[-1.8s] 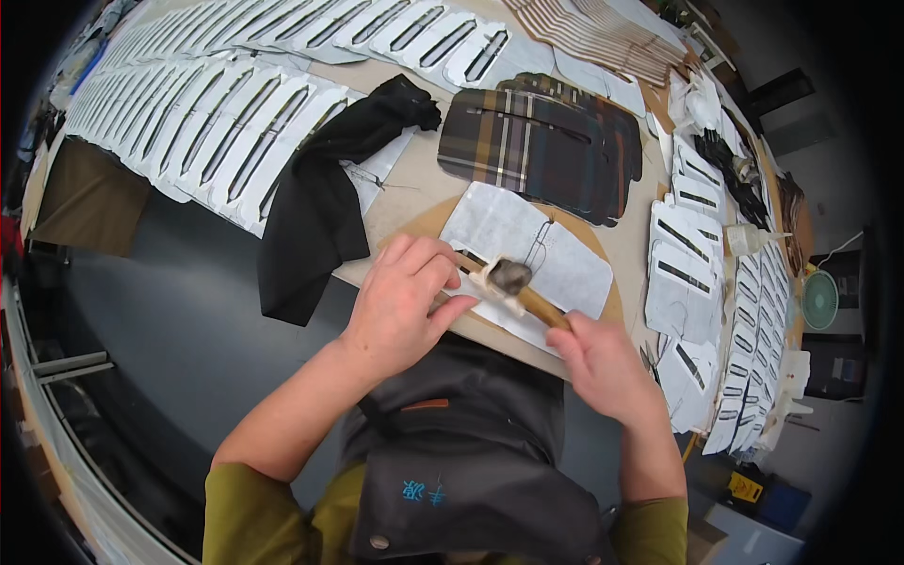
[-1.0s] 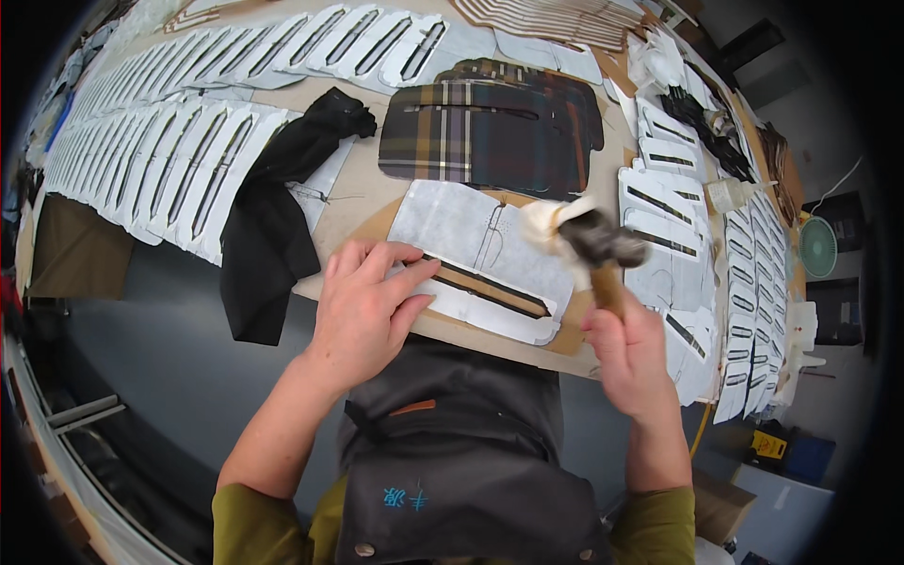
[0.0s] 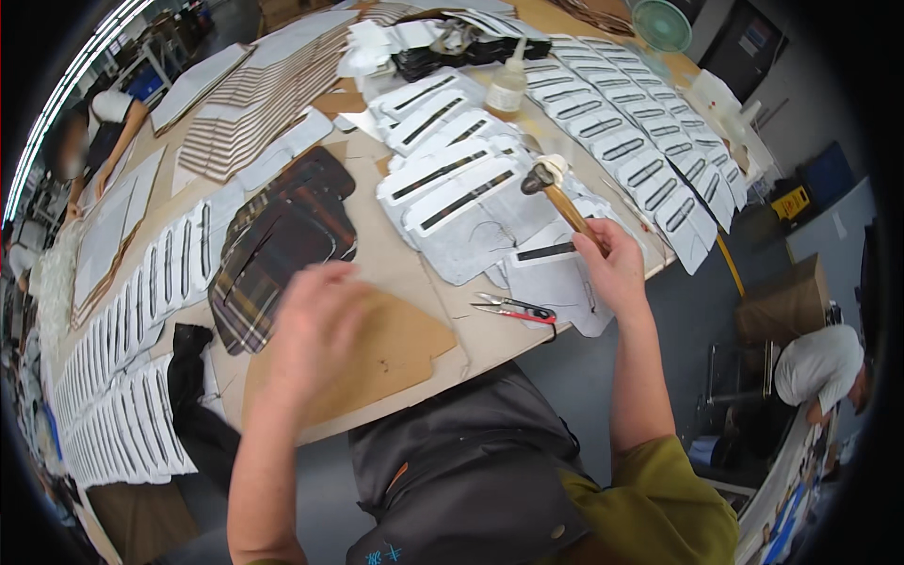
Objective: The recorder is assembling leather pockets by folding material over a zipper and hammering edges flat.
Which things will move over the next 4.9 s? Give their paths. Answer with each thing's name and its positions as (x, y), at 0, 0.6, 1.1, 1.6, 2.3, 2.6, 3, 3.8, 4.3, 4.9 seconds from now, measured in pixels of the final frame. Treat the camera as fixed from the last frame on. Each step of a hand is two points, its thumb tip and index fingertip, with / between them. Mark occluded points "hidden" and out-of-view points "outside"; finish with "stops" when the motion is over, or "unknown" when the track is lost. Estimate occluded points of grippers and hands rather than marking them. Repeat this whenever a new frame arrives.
wooden-handled hammer: (571, 215) (587, 214) (578, 214) (573, 266) stops
plaid pocket panel with white backing: (473, 223) (491, 210) (375, 328) (353, 415) (288, 383) (328, 399) (329, 403) (313, 401) stops
plaid pocket panel with white backing: (441, 175) (441, 175) (357, 296) (373, 323) (455, 197) (421, 217) stops
left hand: (355, 310)/(359, 284) (461, 262)/(469, 240) (287, 376)/(303, 345) (363, 453)/(379, 424) (309, 413)/(315, 376) (383, 440)/(365, 407) (378, 404)/(365, 384) (395, 379)/(374, 363) (398, 390)/(375, 378) (382, 388)/(372, 382)
right hand: (575, 238)/(581, 228) (589, 240)/(592, 218) (569, 241)/(570, 208) (391, 316)/(398, 291) (458, 150)/(463, 131) (366, 337)/(352, 313) (350, 371)/(359, 352) (326, 339)/(348, 348) (360, 322)/(364, 309) (418, 365)/(409, 365)

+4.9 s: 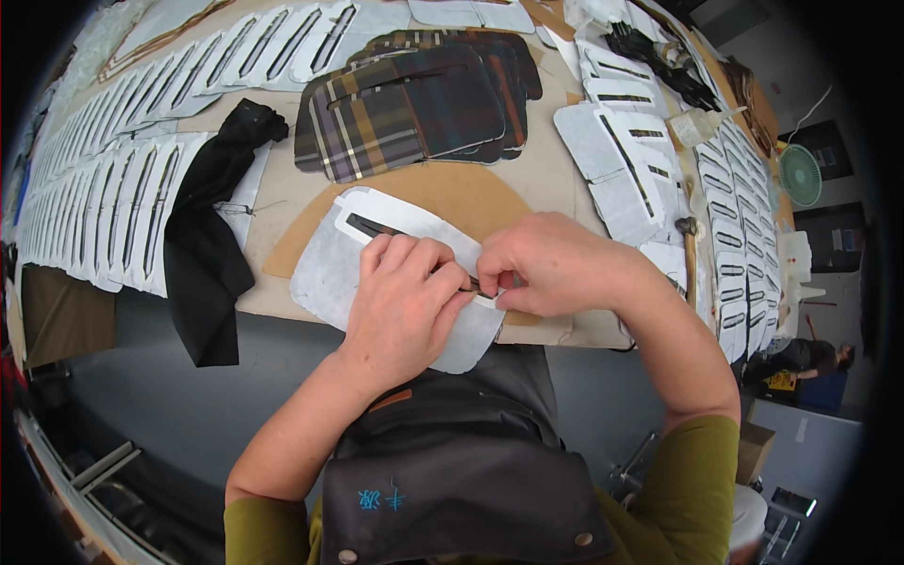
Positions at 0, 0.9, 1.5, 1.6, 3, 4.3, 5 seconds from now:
plaid pocket panel with white backing: (398, 280) (465, 287) (466, 285) (467, 285) (462, 285) (461, 301) (460, 294)
left hand: (463, 300)/(461, 289) (418, 288)/(420, 241) (404, 289)/(399, 236) (403, 257)/(394, 201) (397, 271)/(395, 233) (392, 258)/(416, 265) (325, 257)/(347, 246)
right hand: (513, 298)/(505, 293) (507, 297)/(503, 261) (431, 293)/(447, 281) (434, 293)/(448, 279) (430, 282)/(444, 276) (428, 283)/(440, 273) (441, 270)/(452, 270)

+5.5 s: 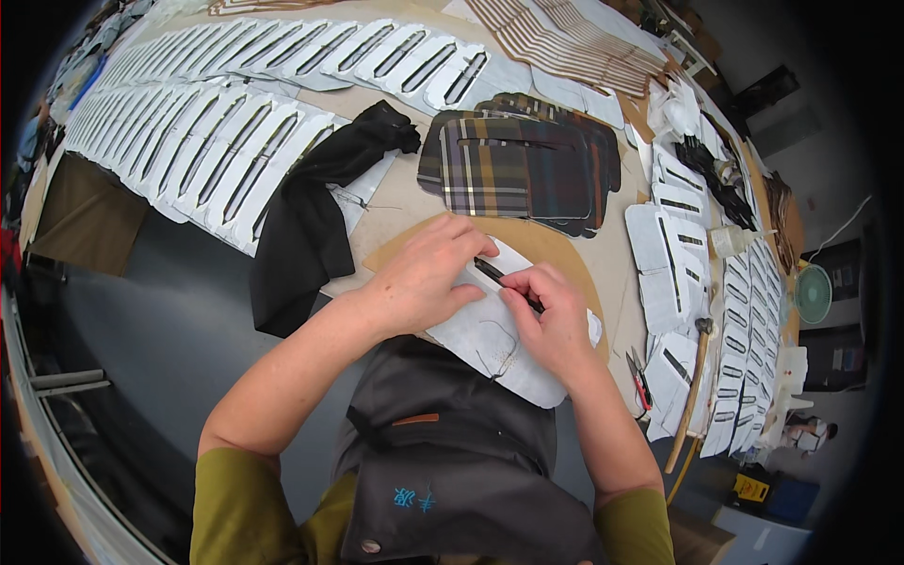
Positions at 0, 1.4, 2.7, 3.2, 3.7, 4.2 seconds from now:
left hand: (475, 292)/(490, 256) (497, 326)/(513, 315) (500, 348)/(519, 328) (500, 353)/(527, 329) (501, 351)/(524, 325) (471, 294)/(460, 258)
right hand: (506, 293)/(509, 287) (536, 333)/(531, 324) (552, 357)/(540, 340) (572, 375)/(560, 353) (577, 385)/(565, 367) (502, 262)/(503, 238)

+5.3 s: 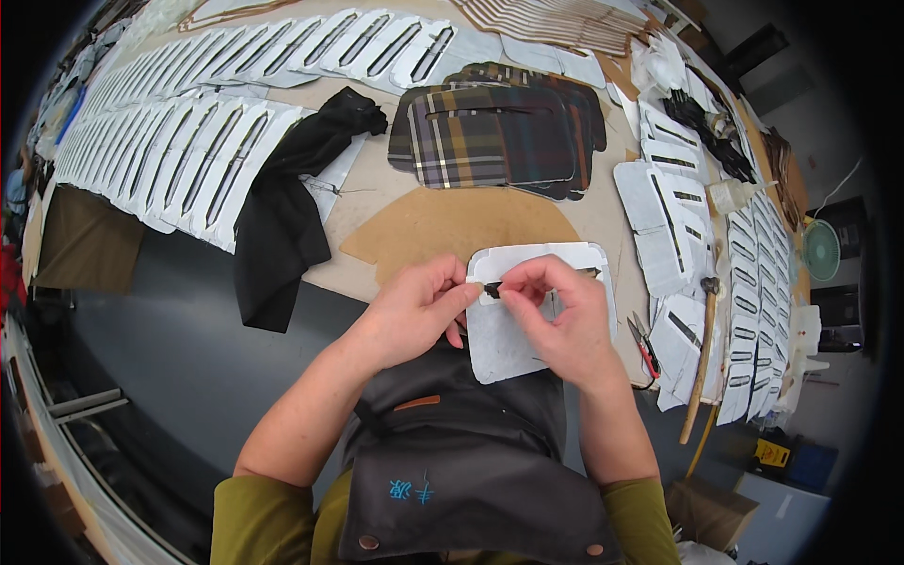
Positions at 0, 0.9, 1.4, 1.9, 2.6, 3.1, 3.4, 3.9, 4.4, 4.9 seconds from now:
plaid pocket panel with white backing: (537, 311) (548, 311) (549, 311) (550, 307) (549, 298) stops
left hand: (478, 291)/(467, 301) (478, 309)/(463, 310) (480, 309)/(467, 311) (491, 303)/(476, 309) (468, 292)/(471, 285) stops
right hand: (509, 296)/(511, 283) (496, 299)/(496, 282) (497, 295)/(496, 278) (500, 298)/(499, 273) (499, 295)/(501, 265) (502, 291)/(492, 263) (505, 302)/(502, 268) (514, 306)/(508, 274) (505, 293)/(500, 269) (504, 289)/(502, 267)

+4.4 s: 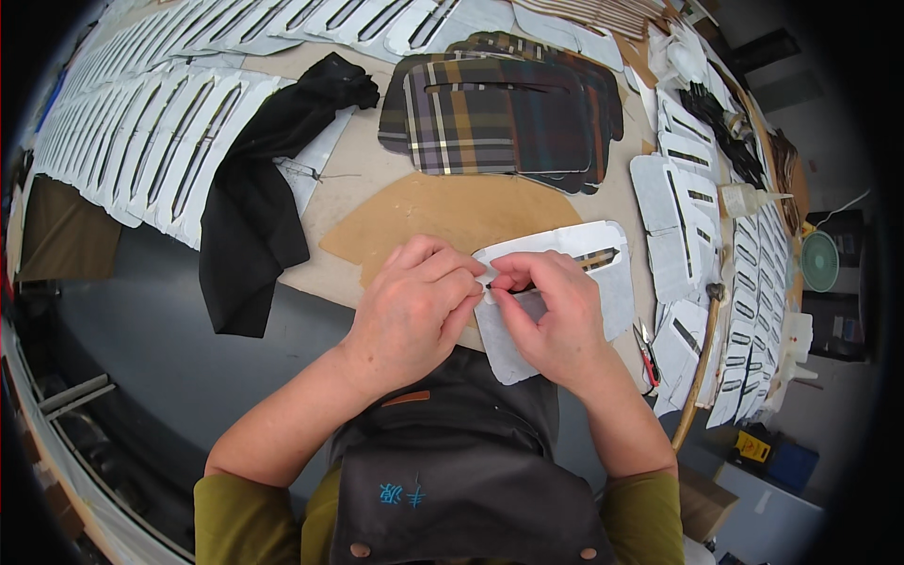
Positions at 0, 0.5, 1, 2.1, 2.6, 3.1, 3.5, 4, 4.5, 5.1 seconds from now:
plaid pocket panel with white backing: (554, 298) (552, 301) (554, 302) (552, 304) (552, 305) (548, 304) (548, 294) (540, 293) (537, 260) (536, 265)
left hand: (468, 299)/(470, 291) (469, 298)/(473, 292) (469, 298)/(478, 286) (465, 302)/(478, 286) (463, 313)/(485, 293) (464, 305)/(473, 290) (491, 352)/(511, 335) (480, 337)/(496, 315) (462, 286)/(479, 252) (455, 300)/(468, 262)
right hand: (506, 294)/(503, 269) (506, 289)/(505, 266) (503, 293)/(506, 266) (514, 310)/(504, 289) (517, 304)/(514, 291) (534, 311)/(518, 294) (543, 274)/(548, 266) (558, 247)/(568, 234) (573, 366)/(562, 377) (491, 292)/(495, 282)

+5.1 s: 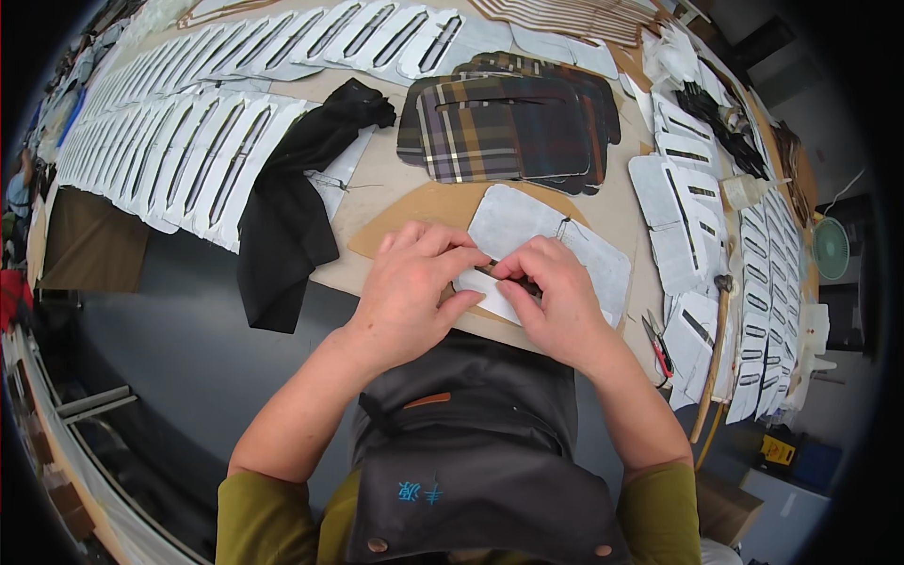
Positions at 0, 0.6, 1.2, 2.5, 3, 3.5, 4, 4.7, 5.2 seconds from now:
left hand: (471, 297)/(481, 261) (483, 303)/(497, 279) (499, 315)/(514, 296) (510, 329)/(530, 306) (507, 327)/(524, 302) (511, 324)/(515, 317) (518, 324)/(520, 319) (516, 325)/(520, 319) (517, 328)/(532, 311)
right hand: (504, 289)/(508, 279) (535, 320)/(544, 303) (548, 318)/(533, 304) (558, 331)/(547, 312) (586, 342)/(576, 327) (544, 325)/(548, 319) (561, 307)/(563, 297) (549, 313)/(548, 307) (570, 334)/(572, 302)

